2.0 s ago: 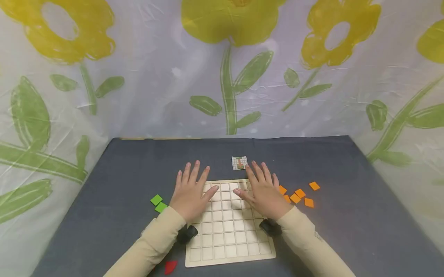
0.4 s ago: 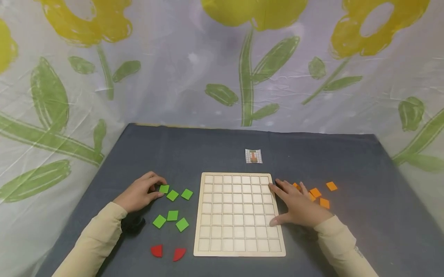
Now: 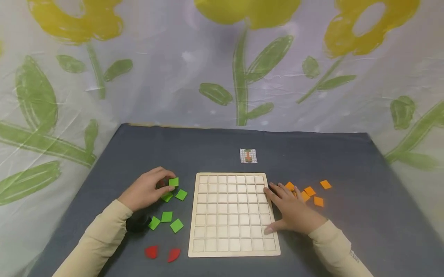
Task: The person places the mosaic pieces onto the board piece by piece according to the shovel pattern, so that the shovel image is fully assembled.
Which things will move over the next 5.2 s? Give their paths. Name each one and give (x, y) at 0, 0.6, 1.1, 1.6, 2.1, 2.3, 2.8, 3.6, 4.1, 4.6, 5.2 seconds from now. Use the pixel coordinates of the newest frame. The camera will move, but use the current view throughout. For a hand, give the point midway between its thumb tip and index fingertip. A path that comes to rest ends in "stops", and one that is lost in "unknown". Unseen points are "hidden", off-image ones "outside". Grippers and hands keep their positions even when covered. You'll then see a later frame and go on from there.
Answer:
green square tile: (173, 182) (206, 174) (220, 177) (222, 179) stops
green square tile: (167, 197) (167, 197) (167, 197) (167, 197) (167, 197) (167, 197) (167, 197) (167, 197) (166, 196) (165, 195) (179, 184)
left hand: (172, 183) (203, 174) (216, 178) (219, 179) (218, 178) (219, 179) (214, 174) (168, 192) (166, 195) (164, 196) (177, 186)

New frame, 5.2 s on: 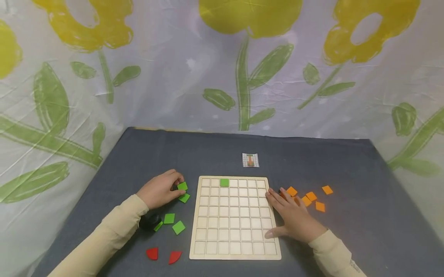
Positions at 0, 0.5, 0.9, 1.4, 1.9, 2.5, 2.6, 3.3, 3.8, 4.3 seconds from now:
green square tile: (182, 186) (200, 180) (213, 178) (224, 177) (232, 179) (234, 181) stops
left hand: (180, 188) (198, 182) (211, 179) (222, 178) (230, 180) (231, 183) (231, 183) (229, 183) (230, 182) (207, 170)

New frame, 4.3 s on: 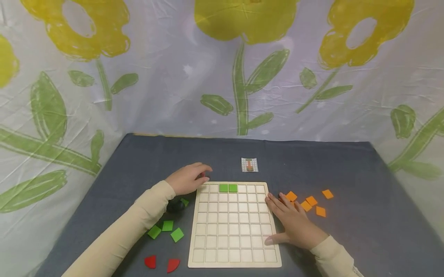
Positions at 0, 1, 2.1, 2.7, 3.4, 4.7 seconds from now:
green square tile: (185, 202) (182, 204) (186, 198) (197, 188) (207, 184) (230, 181)
left hand: (206, 175) (180, 205) (184, 199) (195, 189) (205, 185) (228, 183)

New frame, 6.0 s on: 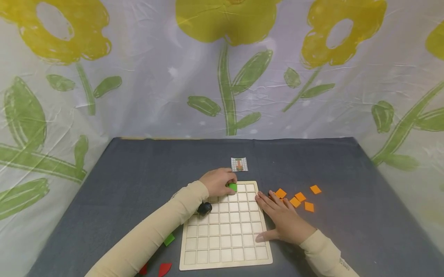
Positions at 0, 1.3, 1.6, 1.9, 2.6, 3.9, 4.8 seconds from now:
orange square tile: (316, 189) (316, 189) (316, 189) (316, 189) (316, 189) (305, 183) (234, 191)
left hand: (230, 189) (220, 186) (202, 194) (190, 207) (189, 212) stops

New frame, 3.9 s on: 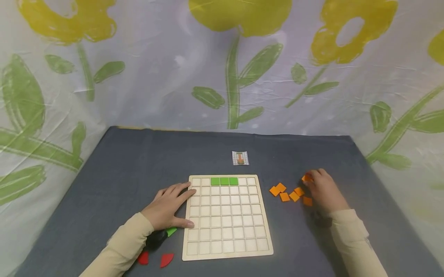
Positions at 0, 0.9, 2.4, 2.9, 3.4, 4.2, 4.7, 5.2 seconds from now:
orange square tile: (306, 178) (238, 185) (225, 191) stops
right hand: (297, 178) (232, 187) (223, 192) (222, 192) (220, 192) (241, 186) (278, 191) (296, 197)

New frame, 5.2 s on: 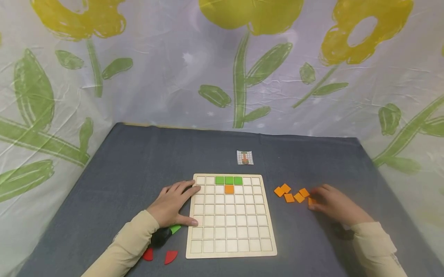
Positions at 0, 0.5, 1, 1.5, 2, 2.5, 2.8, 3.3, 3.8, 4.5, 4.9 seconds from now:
orange square tile: (312, 202) (312, 202) (312, 202) (310, 198) (305, 190) (291, 181) (279, 178) (258, 180) (245, 184) (229, 198) (229, 199)
right hand: (301, 198) (301, 201) (301, 201) (301, 197) (295, 192) (281, 185) (269, 182) (249, 184) (237, 188) (221, 199) (220, 199)

